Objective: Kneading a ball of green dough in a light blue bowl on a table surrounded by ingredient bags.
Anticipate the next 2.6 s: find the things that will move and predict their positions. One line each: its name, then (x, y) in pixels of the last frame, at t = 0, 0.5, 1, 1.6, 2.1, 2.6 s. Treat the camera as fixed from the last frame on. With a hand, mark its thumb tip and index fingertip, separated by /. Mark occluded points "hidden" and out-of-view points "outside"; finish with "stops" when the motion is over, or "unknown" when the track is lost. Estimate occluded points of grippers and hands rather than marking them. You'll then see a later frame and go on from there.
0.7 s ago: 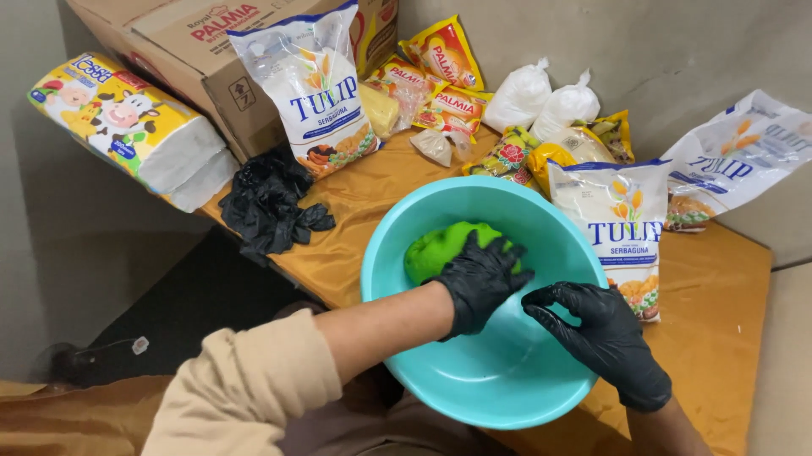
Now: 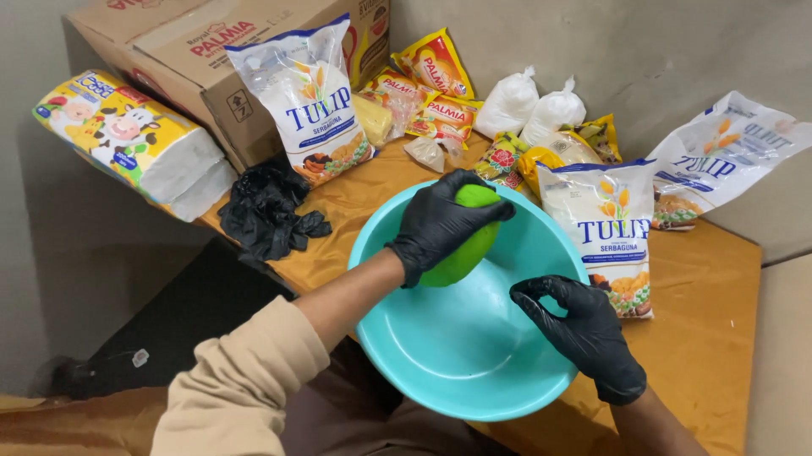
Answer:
green dough ball: (459, 236) (455, 277) (443, 279) (449, 271) (442, 272) (455, 258)
left hand: (512, 209)/(489, 193) (462, 306)/(457, 274) (473, 261)/(451, 230) (446, 290)/(431, 241) (395, 243)/(406, 224) (365, 272)/(384, 220)
right hand: (519, 300)/(517, 293) (510, 303)/(512, 296) (452, 311)/(462, 230) (466, 300)/(455, 234) (457, 301)/(439, 230) (435, 261)/(442, 215)

